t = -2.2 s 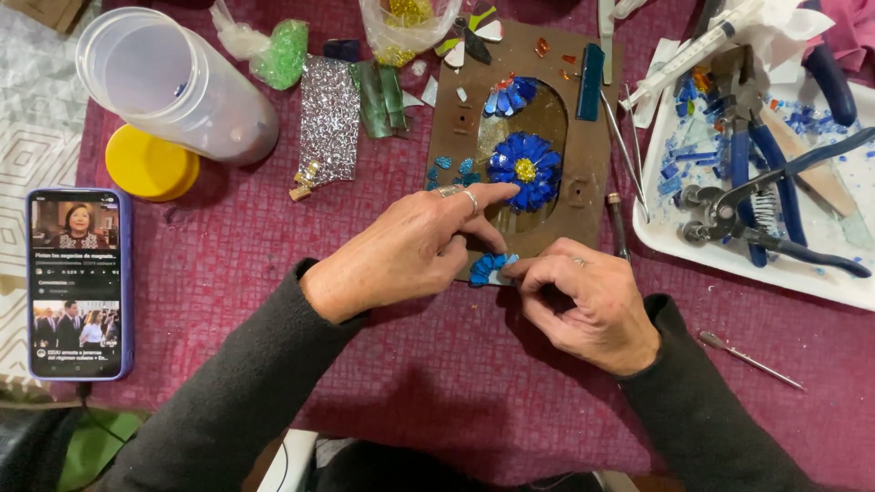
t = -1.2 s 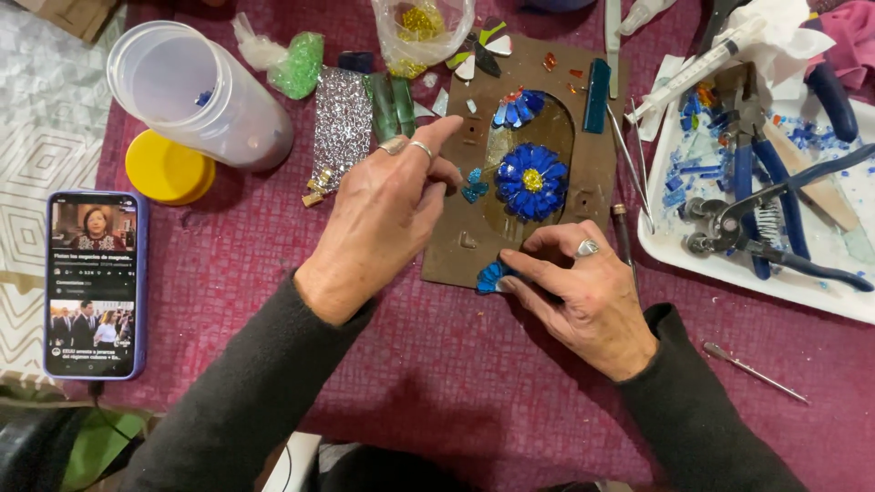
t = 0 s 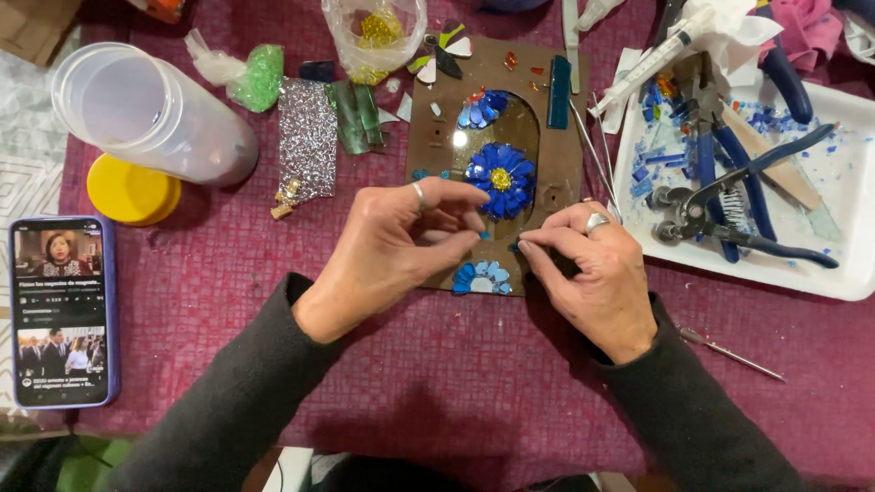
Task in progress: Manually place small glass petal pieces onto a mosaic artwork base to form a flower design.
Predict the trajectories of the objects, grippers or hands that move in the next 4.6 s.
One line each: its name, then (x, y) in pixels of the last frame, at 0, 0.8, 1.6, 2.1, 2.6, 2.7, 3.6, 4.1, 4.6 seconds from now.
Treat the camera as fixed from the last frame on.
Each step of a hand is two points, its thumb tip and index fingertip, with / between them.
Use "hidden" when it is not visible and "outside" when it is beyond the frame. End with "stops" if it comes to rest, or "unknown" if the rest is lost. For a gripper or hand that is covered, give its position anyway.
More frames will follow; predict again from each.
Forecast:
dark teal glass petal: (497, 257) (514, 243) stops
teal glass petal: (485, 235) (492, 270) (477, 272) stops
left hand: (472, 241)/(484, 205) (486, 262)/(496, 208) (437, 202)/(441, 159) (439, 204)/(450, 164) (446, 252)/(482, 194) (446, 250)/(480, 203) (439, 255)/(486, 194) stops
right hand: (527, 246)/(530, 236) (502, 286)/(510, 258) (497, 277)/(490, 262) (499, 273)/(496, 253) (521, 297)/(519, 295) stops

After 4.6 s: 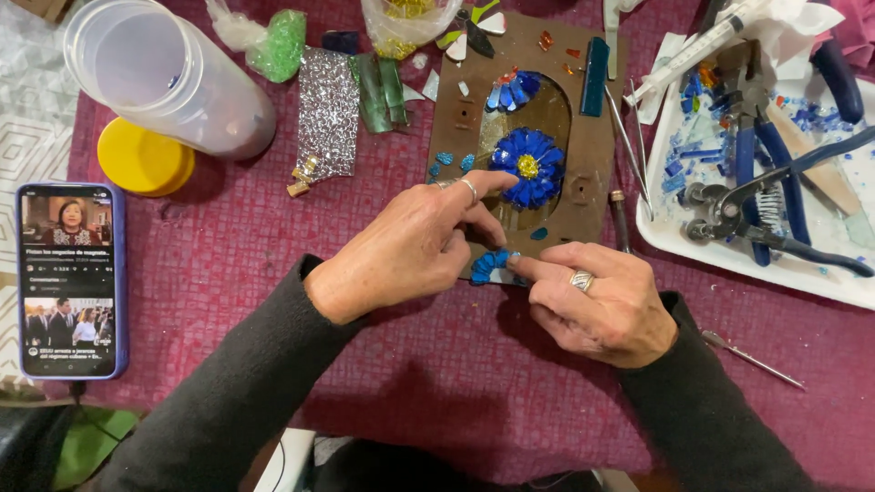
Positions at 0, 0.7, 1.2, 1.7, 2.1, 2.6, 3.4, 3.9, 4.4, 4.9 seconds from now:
teal glass petal: (500, 257) (500, 257) (500, 257) (500, 257) (500, 257) (500, 257) (500, 253) (500, 250) (508, 254) (561, 257)
blue glass petal: hidden hidden hidden hidden hidden (483, 171) (483, 171) (488, 184) (493, 197) (497, 209)
left hand: (454, 238)/(510, 176) (450, 238)/(512, 175) (451, 239)/(513, 179) (450, 238)/(513, 182) (444, 221)/(506, 159) (430, 144)/(438, 59) (449, 180)/(495, 103) (477, 178)/(487, 95) (479, 177)/(478, 112) (484, 209)/(495, 181)
right hand: (538, 292)/(539, 292) (557, 276)/(547, 266) (538, 294)/(535, 288) (538, 296)/(535, 290) (561, 271)/(574, 275) (634, 207)/(653, 203) (501, 270)/(529, 255) (508, 266)/(529, 259) (513, 266)/(521, 245) (576, 250)/(582, 240)

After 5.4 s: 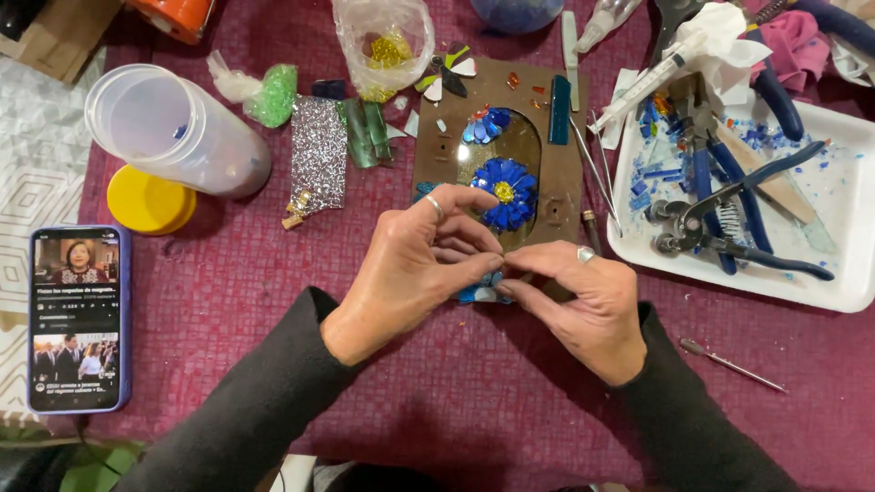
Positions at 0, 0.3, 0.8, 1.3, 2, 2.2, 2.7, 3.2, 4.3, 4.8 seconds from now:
left hand: (495, 260)/(494, 207) (493, 262)/(491, 190) (436, 207)/(440, 163) (458, 227)/(476, 189) (455, 257)/(494, 212) (448, 262)/(495, 215) (447, 259)/(496, 215) (440, 257)/(493, 219) (440, 257)/(492, 220) (406, 187)/(429, 133)
right hand: (508, 287)/(511, 260) (507, 278)/(504, 250) (501, 284)/(502, 277) (512, 278)/(515, 263) (515, 315)/(541, 336) (511, 315)/(536, 330) (511, 309)/(529, 317) (515, 308)/(528, 318) (516, 315)/(527, 318) (610, 289)/(638, 293)

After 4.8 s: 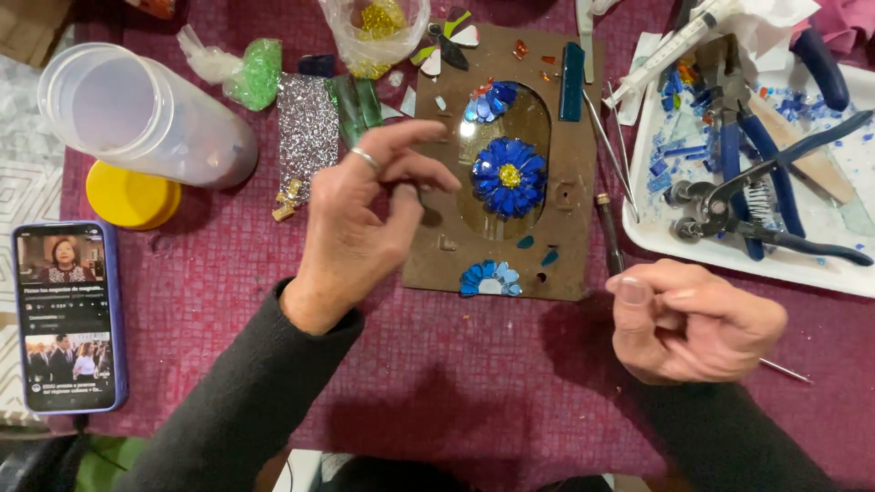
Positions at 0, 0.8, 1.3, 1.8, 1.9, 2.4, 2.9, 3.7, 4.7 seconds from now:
small glittery teal glass petal: hidden hidden hidden (413, 168) (410, 164) (399, 174) (389, 183) stops
left hand: (410, 181)/(434, 122) (421, 165)/(422, 105) (398, 150)/(404, 93) (399, 168)/(394, 91) (406, 174)/(405, 105) (425, 174)/(420, 145) (490, 233)/(470, 212) (491, 257)/(496, 227) (507, 271)/(511, 239)
right hand: (628, 287)/(658, 293) (621, 249)/(650, 244) (596, 247)/(636, 242) (529, 264)/(542, 252) (527, 257)/(540, 244) (545, 261)/(559, 252) (534, 284)/(558, 252) (555, 256)/(558, 238) (541, 262)/(541, 242)

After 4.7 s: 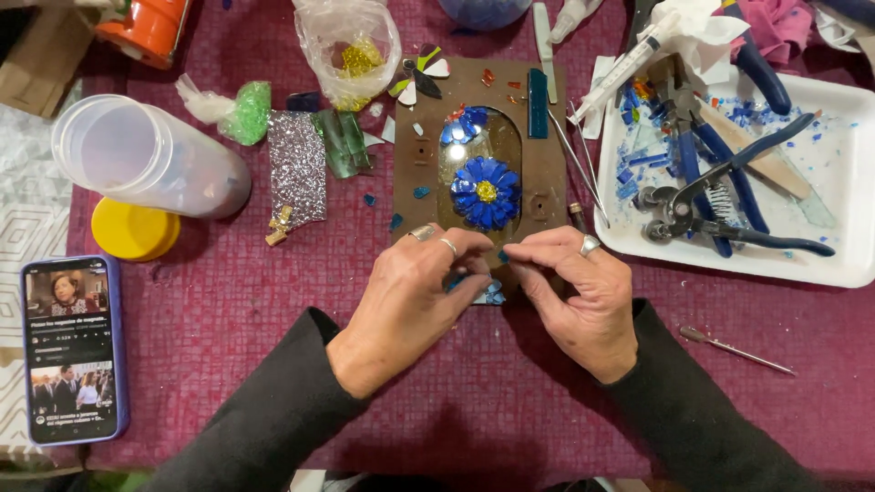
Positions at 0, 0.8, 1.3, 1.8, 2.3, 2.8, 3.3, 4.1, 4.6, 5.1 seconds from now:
left hand: (484, 279)/(484, 248) (426, 235)/(419, 208) (440, 272)/(465, 234) (432, 275)/(468, 228) (429, 281)/(468, 233) (423, 281)/(467, 235) (387, 222)/(405, 169) (411, 236)/(426, 190) (423, 228)/(432, 182) (448, 250)/(457, 203)
right hand: (516, 268)/(514, 249) (483, 289)/(477, 272) (521, 349)/(531, 354) (515, 336)/(522, 339) (515, 335)/(522, 338) (514, 335)/(521, 335) (569, 249)/(580, 244) (577, 236)/(586, 239) (555, 267)/(560, 265) (522, 276)/(535, 267)

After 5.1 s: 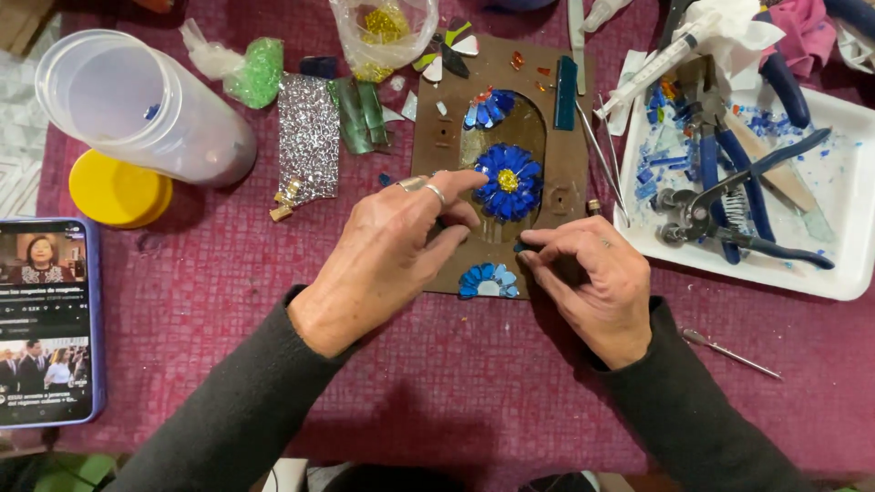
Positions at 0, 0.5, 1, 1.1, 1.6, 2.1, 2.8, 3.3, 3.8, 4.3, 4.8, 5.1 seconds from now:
dark teal glass petal: (521, 247) (509, 268) (502, 275) (500, 275) (498, 275) (498, 274) (497, 271) (499, 274) (499, 274) (499, 274) (514, 255) (518, 252)
left hand: (461, 228)/(478, 178) (468, 232)/(482, 182) (469, 231)/(480, 185) (465, 232)/(479, 187) (467, 233)/(479, 190) (469, 244)/(484, 201) (470, 243)/(484, 200) (446, 207)/(453, 159) (416, 191)/(427, 136) (423, 193)/(429, 142) stops
right hand: (528, 260)/(544, 252) (522, 275)/(557, 253) (510, 288)/(531, 251) (514, 283)/(538, 245) (504, 283)/(529, 263) (505, 281)/(524, 242) (507, 280)/(521, 236) (563, 242)/(598, 196) (582, 241)/(617, 192) (493, 291)/(543, 280) (515, 269)/(554, 260) (626, 217)/(665, 222)

